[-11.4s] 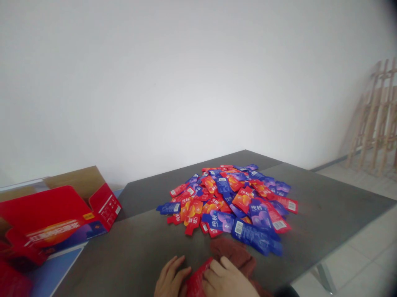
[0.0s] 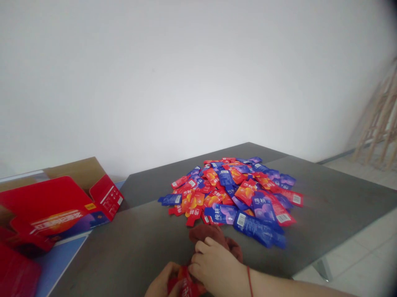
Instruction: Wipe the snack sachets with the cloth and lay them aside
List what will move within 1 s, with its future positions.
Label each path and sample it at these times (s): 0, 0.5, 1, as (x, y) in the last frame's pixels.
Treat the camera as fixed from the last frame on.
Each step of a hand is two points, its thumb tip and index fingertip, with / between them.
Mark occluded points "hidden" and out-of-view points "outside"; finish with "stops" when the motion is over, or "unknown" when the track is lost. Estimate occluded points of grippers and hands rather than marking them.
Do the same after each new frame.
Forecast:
brown cloth: (214, 237) (223, 245) (236, 233)
right hand: (193, 273)/(195, 275) (202, 278)/(198, 275) (213, 263)/(210, 259)

